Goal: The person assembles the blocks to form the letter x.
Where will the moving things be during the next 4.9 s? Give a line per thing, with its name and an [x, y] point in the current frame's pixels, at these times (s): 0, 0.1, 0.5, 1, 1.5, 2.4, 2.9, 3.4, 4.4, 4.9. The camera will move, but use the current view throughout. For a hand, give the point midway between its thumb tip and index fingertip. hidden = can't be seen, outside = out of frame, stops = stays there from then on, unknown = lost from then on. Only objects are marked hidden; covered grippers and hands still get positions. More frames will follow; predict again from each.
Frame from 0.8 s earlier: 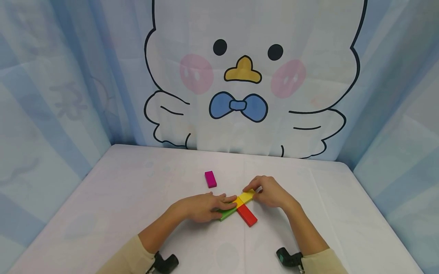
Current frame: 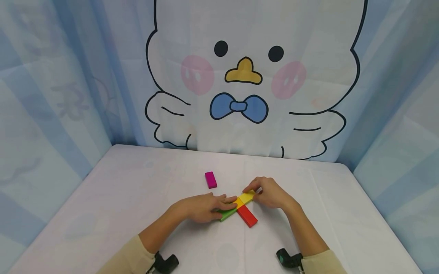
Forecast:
right hand: [250, 194] [250, 194] [250, 194] [249, 195] [248, 194] [248, 199] [248, 208] stops

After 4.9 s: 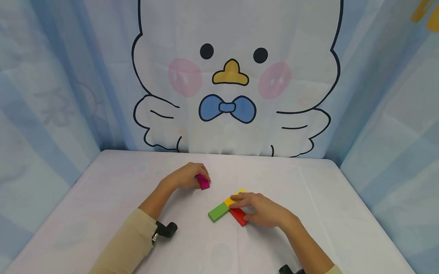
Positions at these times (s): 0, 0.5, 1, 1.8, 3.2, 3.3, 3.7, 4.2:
magenta rectangular block: [202, 181] [204, 182] [208, 184] [218, 190] [221, 193] [221, 193] [221, 193] hidden
left hand: [208, 184] [209, 184] [213, 186] [223, 191] [226, 196] stops

